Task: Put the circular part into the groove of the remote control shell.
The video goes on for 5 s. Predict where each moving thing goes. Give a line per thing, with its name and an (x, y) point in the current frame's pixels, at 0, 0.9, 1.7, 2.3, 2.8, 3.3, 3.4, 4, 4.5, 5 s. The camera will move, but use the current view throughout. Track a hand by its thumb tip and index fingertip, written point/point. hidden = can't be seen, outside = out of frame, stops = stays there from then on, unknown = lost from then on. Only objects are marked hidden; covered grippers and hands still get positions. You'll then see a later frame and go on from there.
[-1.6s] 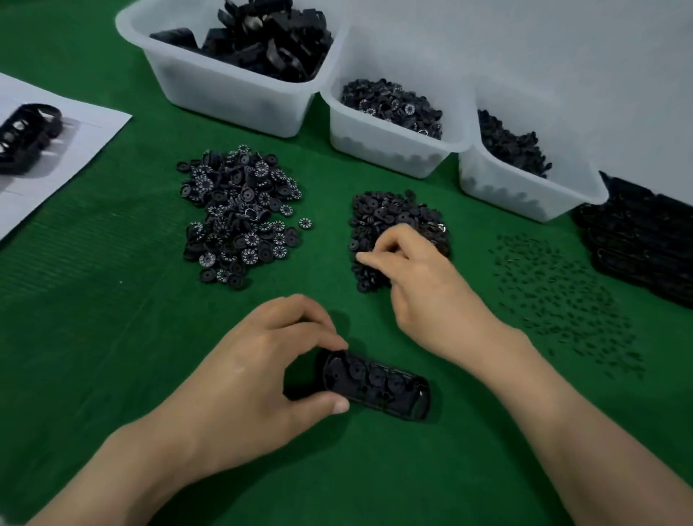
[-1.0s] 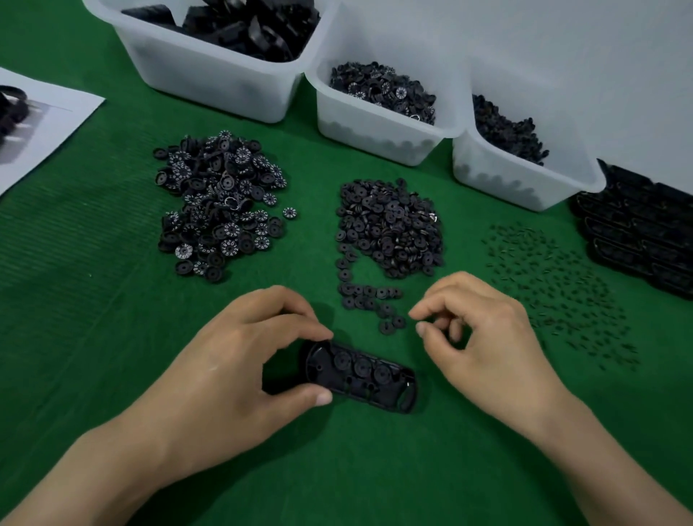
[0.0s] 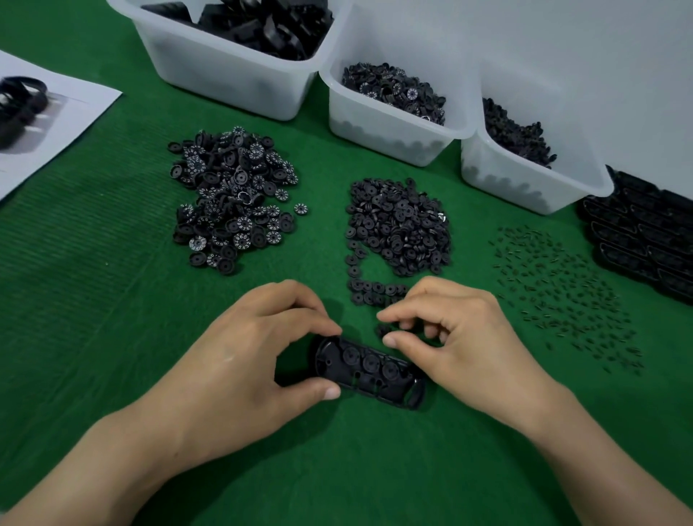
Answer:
black remote shell with gears fitted: (369, 372) (367, 368) (395, 373) (387, 372) (391, 371) (396, 373) (396, 372) (397, 372) (396, 372) (452, 388)
small black circular part: (386, 329) (361, 339) (378, 358) (378, 358) (378, 358) (378, 358) (378, 358) (378, 358) (378, 358) hidden
small black circular part: hidden hidden (406, 328) (395, 366) (395, 363) (398, 363) (398, 363) (398, 363) (398, 363) hidden
small black circular part: hidden hidden hidden hidden hidden (405, 293) (410, 304) (412, 317) (419, 370) (486, 389)
left hand: (348, 392)/(347, 337) (357, 394)/(347, 338) (381, 394)/(369, 340) (375, 394)/(368, 341) (380, 396)/(369, 342) (380, 396)/(369, 342) (380, 398)/(372, 341) (380, 396)/(371, 341) (383, 392)/(370, 341) (446, 417)/(428, 351)
right hand: (380, 340)/(370, 321) (367, 345)/(351, 326) (403, 339)/(396, 323) (401, 366)/(387, 356) (395, 365)/(386, 352) (401, 342)/(404, 345) (402, 310)/(406, 311) (403, 324)/(399, 313) (419, 371)/(410, 363) (526, 352)/(521, 344)

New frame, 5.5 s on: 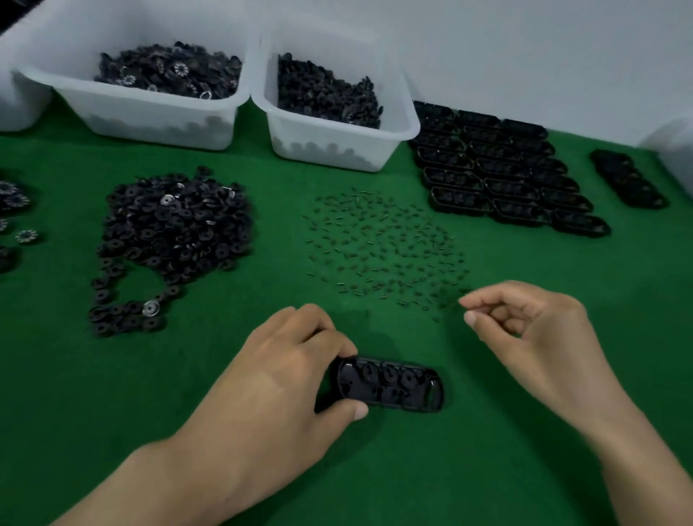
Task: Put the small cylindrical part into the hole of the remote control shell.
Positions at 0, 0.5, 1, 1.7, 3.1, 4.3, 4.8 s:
black remote shell with gears fitted: (389, 385) (422, 380) (407, 380) (407, 380) (416, 378) stops
tiny metal cylindrical pin: hidden (431, 317) (395, 370) (398, 371) hidden hidden hidden
left hand: (379, 412)/(368, 356) (409, 405)/(390, 362) (409, 407)/(388, 361) (410, 407)/(389, 363) (407, 401)/(386, 359) stops
right hand: (460, 319)/(454, 309) (431, 317)/(426, 319) (400, 365)/(400, 368) (404, 364)/(404, 370) (422, 369)/(417, 368) (425, 366)/(422, 369) (434, 367)/(421, 356)

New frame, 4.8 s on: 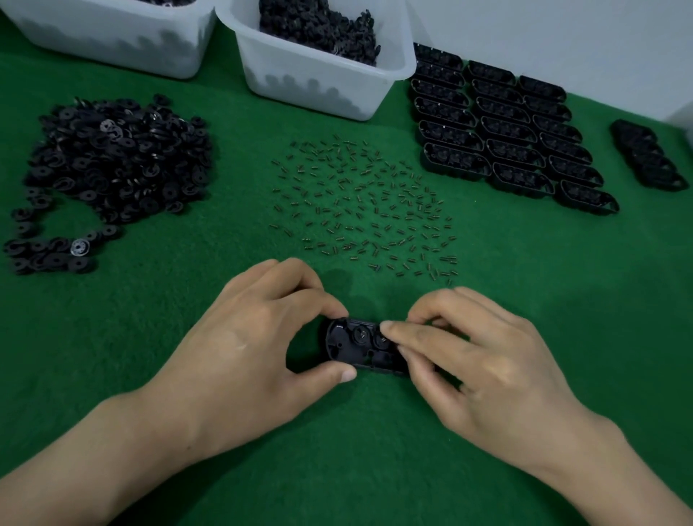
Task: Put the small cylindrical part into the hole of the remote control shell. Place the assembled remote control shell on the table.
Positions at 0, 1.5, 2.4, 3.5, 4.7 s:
black remote shell with gears fitted: (380, 347) (384, 349) (383, 348) (410, 325) (605, 231)
left hand: (360, 370)/(350, 325) (362, 370)/(349, 325) (363, 370)/(347, 323) (401, 353)/(385, 289) (571, 227)/(565, 207)
right hand: (401, 338)/(389, 325) (405, 346)/(399, 347) (402, 338)/(399, 336) (427, 352)/(438, 342) (616, 250)/(619, 230)

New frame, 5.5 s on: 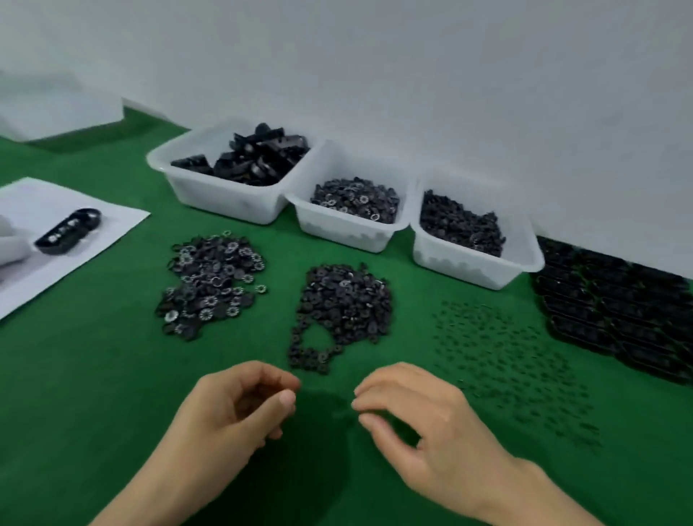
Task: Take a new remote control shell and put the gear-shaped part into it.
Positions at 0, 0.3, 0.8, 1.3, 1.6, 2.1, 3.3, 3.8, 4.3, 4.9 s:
black remote shell: hidden hidden hidden hidden (248, 143) (118, 212) (102, 284) (104, 301) (89, 296) (172, 319)
black remote shell: hidden hidden hidden hidden hidden hidden hidden hidden (79, 271) (70, 292)
black remote shell: hidden hidden hidden hidden hidden (75, 217) (10, 324) stops
left hand: (292, 400)/(302, 400) (206, 355)/(206, 351) (199, 188)/(206, 177) (218, 177)/(223, 158) (214, 168)/(218, 150) (75, 184)/(114, 204) (79, 295)/(82, 251) (108, 354)/(85, 272) (122, 335)/(107, 269) (99, 320)/(102, 263)
right hand: (358, 410)/(353, 406) (255, 321)/(251, 318) (257, 182)/(238, 157) (260, 171)/(248, 158) (272, 135)/(250, 119) (134, 231)/(116, 211) (134, 314)/(107, 264) (153, 294)/(143, 289) (100, 305)/(120, 337) (198, 329)/(192, 342)

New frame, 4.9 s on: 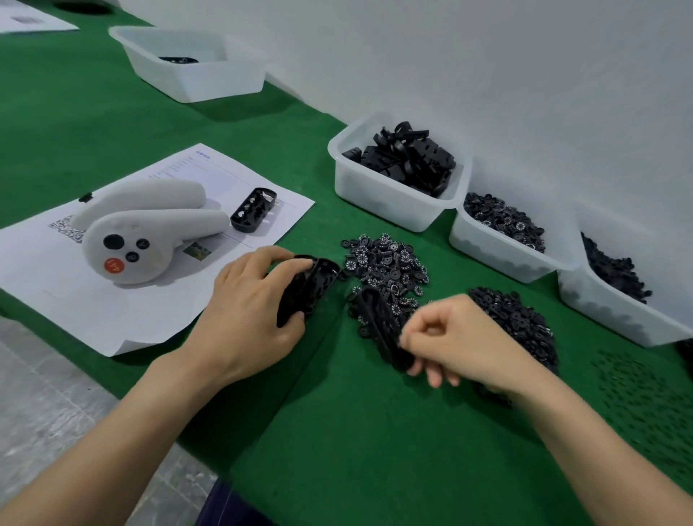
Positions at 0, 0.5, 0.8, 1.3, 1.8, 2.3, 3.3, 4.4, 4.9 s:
black remote shell: (384, 329) (383, 398) (383, 395) (382, 397) (384, 401) (386, 393) (293, 196) stops
black remote shell: (309, 287) (288, 280) (288, 280) (288, 280) (288, 280) (288, 280) (289, 278) (391, 401) (383, 408)
black gear-shaped wheel: hidden (385, 342) (396, 345) (381, 371) (409, 361) stops
left hand: (304, 312)/(311, 257) (337, 334)/(340, 318) (375, 421)/(366, 365) (371, 413)/(358, 377) (366, 419)/(360, 373) (373, 408)/(361, 367) (302, 325)/(287, 288) (377, 412)/(399, 329) (357, 390)/(365, 352)
right hand: (401, 341)/(402, 355) (398, 386)/(398, 394) (391, 351)/(397, 347) (385, 381)/(377, 371) (407, 371)/(400, 364) (392, 398)/(399, 391) (371, 255)/(358, 239) (397, 390)/(384, 383) (422, 383)/(421, 377)

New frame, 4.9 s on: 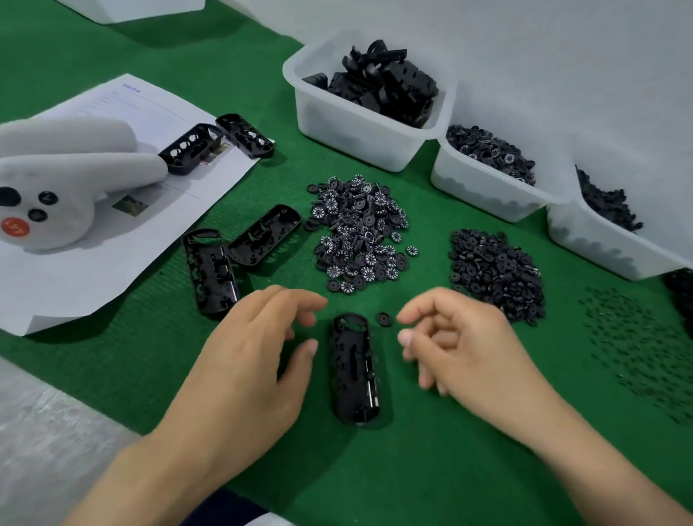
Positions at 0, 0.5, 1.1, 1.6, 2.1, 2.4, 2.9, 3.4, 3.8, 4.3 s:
black remote shell: (354, 368) (350, 336) (351, 339) (351, 357) (354, 358) (360, 355) stops
black gear-shaped wheel: (384, 319) (418, 295) (338, 324) (341, 344) stops
black gear-shaped wheel: hidden hidden hidden hidden hidden (336, 285) (360, 315) (357, 345) stops
left hand: (324, 350)/(332, 309) (337, 369)/(348, 280) (338, 362)/(335, 267) (345, 374)/(344, 270) (346, 374)/(343, 268) (347, 377)/(344, 280) (344, 376)/(340, 286) stops
right hand: (398, 337)/(396, 331) (414, 301)/(412, 296) (344, 329)/(335, 318) (349, 350)/(338, 341) (347, 348)/(334, 340) (331, 287)/(324, 276) (360, 323)/(354, 312) (363, 347)/(353, 338) (365, 349)/(354, 341) (353, 293)/(334, 280)

